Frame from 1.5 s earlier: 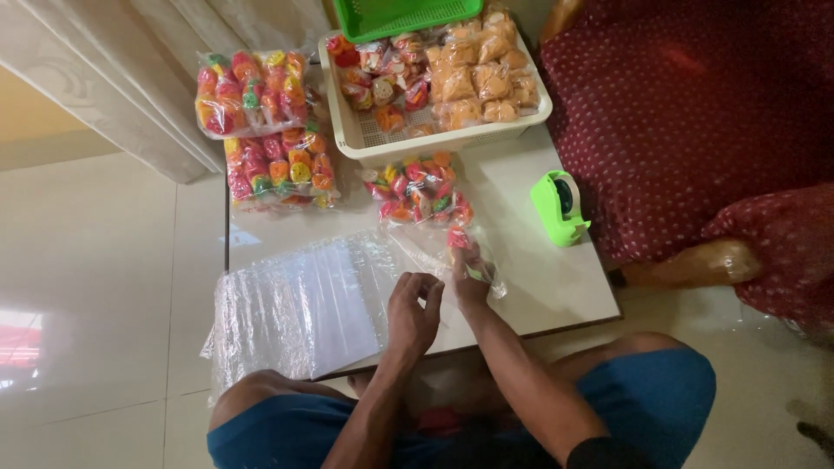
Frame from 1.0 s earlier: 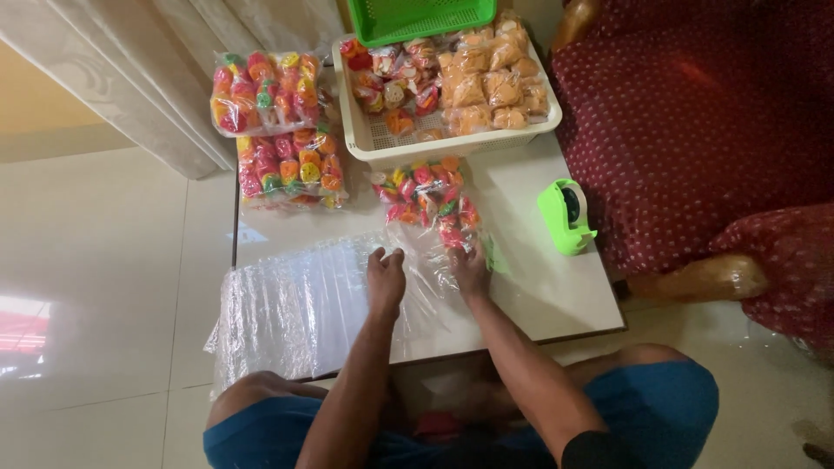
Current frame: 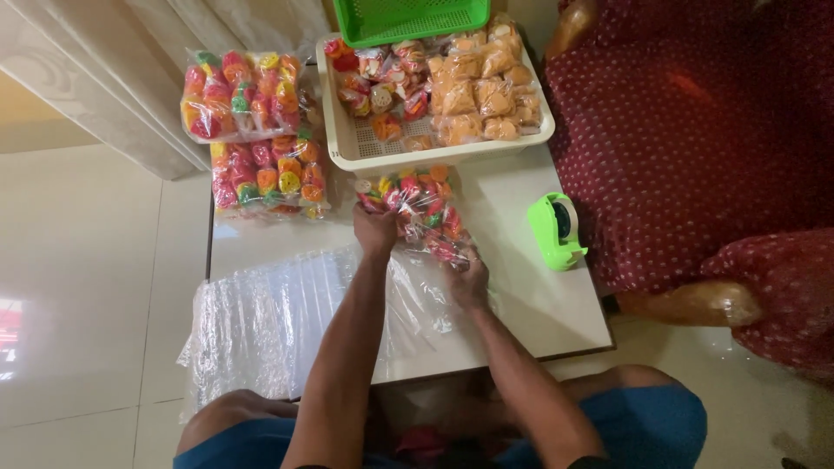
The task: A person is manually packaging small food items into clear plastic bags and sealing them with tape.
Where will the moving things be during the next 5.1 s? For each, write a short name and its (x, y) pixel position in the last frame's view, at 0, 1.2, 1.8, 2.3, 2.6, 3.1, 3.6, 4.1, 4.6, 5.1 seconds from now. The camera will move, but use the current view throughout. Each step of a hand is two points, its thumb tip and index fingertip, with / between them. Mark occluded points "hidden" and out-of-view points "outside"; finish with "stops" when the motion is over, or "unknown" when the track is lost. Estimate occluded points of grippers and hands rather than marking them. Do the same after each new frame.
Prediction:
clear plastic bag of colorful jelly cups: (414, 228) (417, 232) (422, 232) (432, 234) (432, 235) (422, 234) (418, 233) stops
left hand: (397, 214)/(373, 208) (404, 227)/(368, 220) (404, 228)/(357, 211) (430, 224)/(429, 214) (430, 223)/(431, 215) (381, 217)/(366, 209) (377, 221)/(362, 227) (382, 234)/(373, 230) (397, 238)/(374, 227) (392, 237)/(378, 236)
right hand: (435, 256)/(448, 254) (440, 252)/(445, 237) (437, 249)/(453, 242) (462, 236)/(446, 227) (437, 245)/(457, 227) (430, 246)/(454, 235) (422, 249)/(439, 235) (410, 256)/(417, 217) (400, 258)/(418, 215) (407, 257)/(417, 214)

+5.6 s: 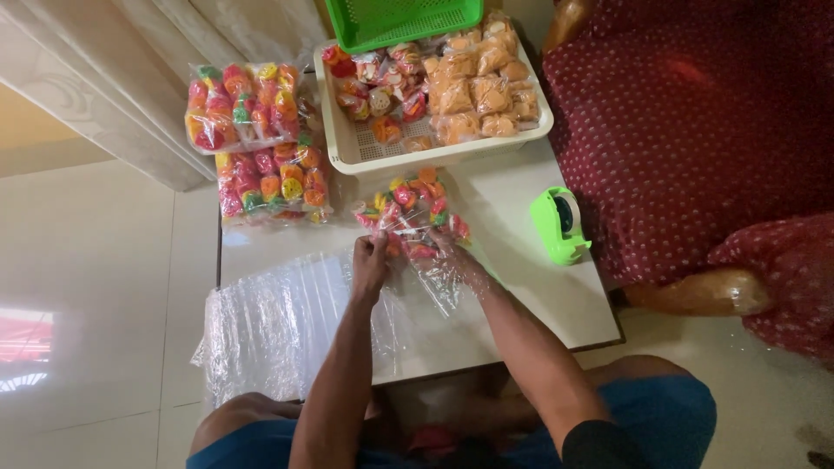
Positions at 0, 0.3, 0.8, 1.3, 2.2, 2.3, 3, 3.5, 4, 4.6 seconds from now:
left hand: (383, 229)/(381, 241) (383, 231)/(381, 243) (388, 232)/(381, 247) (396, 227)/(369, 240) (418, 228)/(375, 235) (416, 226)/(361, 234) (414, 224)/(355, 226) (413, 225)/(353, 226) (414, 225)/(352, 226) (491, 350)/(470, 283)
right hand: (417, 240)/(419, 225) (431, 232)/(418, 227) (424, 237)/(412, 240) (428, 266)/(430, 237) (408, 260)/(419, 227) (408, 262)/(421, 228) (433, 255)/(443, 238) (452, 259)/(475, 252) (483, 242)/(480, 248) (445, 254)/(461, 240)

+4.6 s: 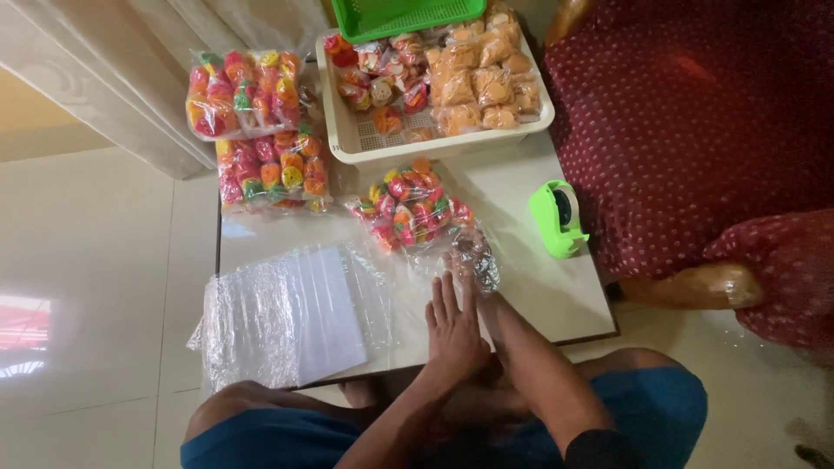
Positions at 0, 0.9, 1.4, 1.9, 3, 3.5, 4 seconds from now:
clear plastic bag of colorful jelly cups: (414, 224) (404, 230) (401, 232) (398, 236) (398, 255) (399, 252) (405, 240)
left hand: (485, 343)/(466, 276) (441, 313)/(450, 297) (440, 311)/(448, 300) (436, 314)/(443, 307) (380, 342)/(387, 342) (373, 343)/(380, 348) (431, 354)/(424, 359)
right hand: (442, 249)/(458, 234) (441, 249)/(458, 228) (438, 236)/(451, 235) (432, 228)/(451, 216) (398, 284)/(399, 283) (382, 266)/(388, 255) (410, 294)/(410, 289)

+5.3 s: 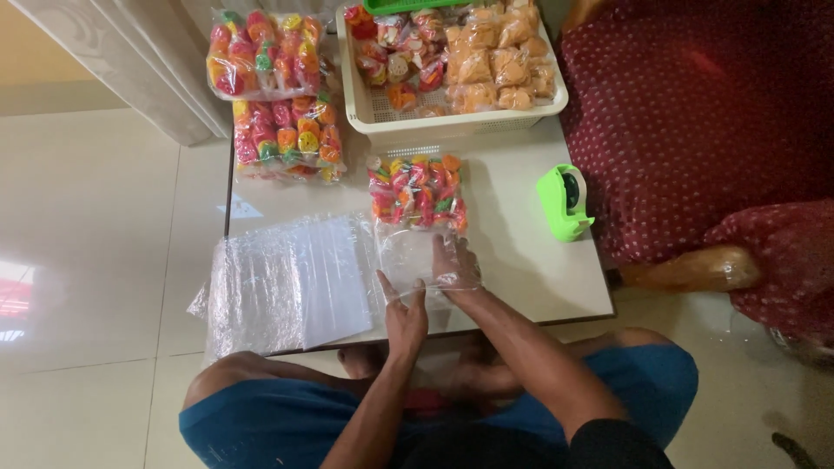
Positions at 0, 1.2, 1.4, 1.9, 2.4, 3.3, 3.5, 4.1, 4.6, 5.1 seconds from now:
clear plastic bag of colorful jelly cups: (418, 215) (418, 215) (419, 212) (423, 213) (421, 209) (428, 203) (437, 205) (440, 200) (432, 190) (430, 188)
left hand: (423, 284)/(376, 272) (419, 279)/(377, 275) (440, 300)/(395, 284) (367, 287)/(347, 275) (412, 234)/(381, 235) (398, 225)/(405, 220) (402, 222)/(403, 215) (398, 221)/(401, 206) (409, 193)/(397, 193) (385, 189)/(388, 185)
right hand: (439, 237)/(439, 225) (428, 273)/(437, 219) (432, 287)/(433, 236) (491, 280)/(495, 270) (438, 231)/(476, 215) (460, 212)/(465, 209) (476, 212)/(479, 204) (500, 213)/(487, 195) (480, 181)/(482, 188) (479, 206)/(480, 201)

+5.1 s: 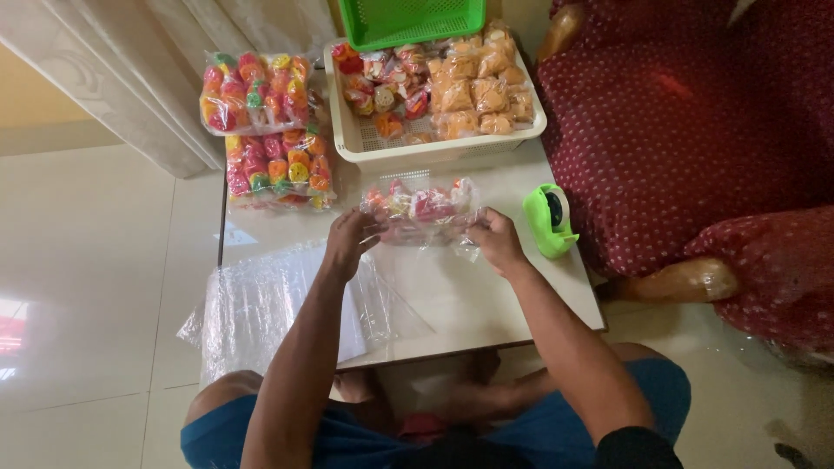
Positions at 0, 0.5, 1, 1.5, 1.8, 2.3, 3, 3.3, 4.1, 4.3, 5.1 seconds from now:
left hand: (375, 217)/(378, 212) (386, 203)/(381, 211) (375, 193)/(378, 207) (379, 194)/(376, 209) (383, 189)/(373, 206) (390, 198)/(373, 206) (381, 190)/(373, 204) (376, 198)/(371, 207) (362, 228)/(364, 195) (352, 231)/(369, 202) (400, 208)/(407, 210)
right hand: (467, 229)/(469, 224) (462, 197)/(466, 214) (465, 202)/(465, 214) (462, 204)/(465, 216) (462, 208)/(464, 217) (465, 210)/(469, 218) (464, 206)/(467, 216) (468, 210)/(470, 225) (463, 220)/(463, 197) (470, 219)/(465, 212) (482, 193)/(469, 214)

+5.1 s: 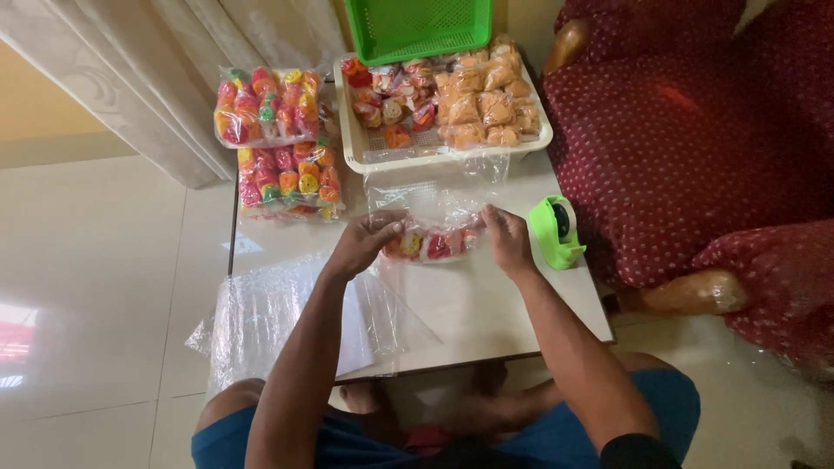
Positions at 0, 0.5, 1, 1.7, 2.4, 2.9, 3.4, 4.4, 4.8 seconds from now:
clear plastic bag of colorful jelly cups: (433, 232) (432, 237) (432, 237) (434, 238) (432, 244) (431, 248) (431, 252) (436, 253) (439, 259)
left hand: (406, 220)/(413, 221) (385, 201)/(402, 218) (382, 198)/(398, 217) (374, 201)/(378, 210) (372, 223)/(376, 209) (374, 231)/(374, 230) (360, 220)/(371, 223) (386, 240)/(382, 230) (376, 235)/(380, 253)
right hand: (486, 205)/(474, 225) (490, 199)/(475, 211) (497, 197)/(479, 211) (503, 197)/(494, 203) (503, 216)/(495, 200) (496, 226)/(496, 222) (507, 218)/(509, 221) (500, 226)/(492, 232) (509, 227)/(509, 245)

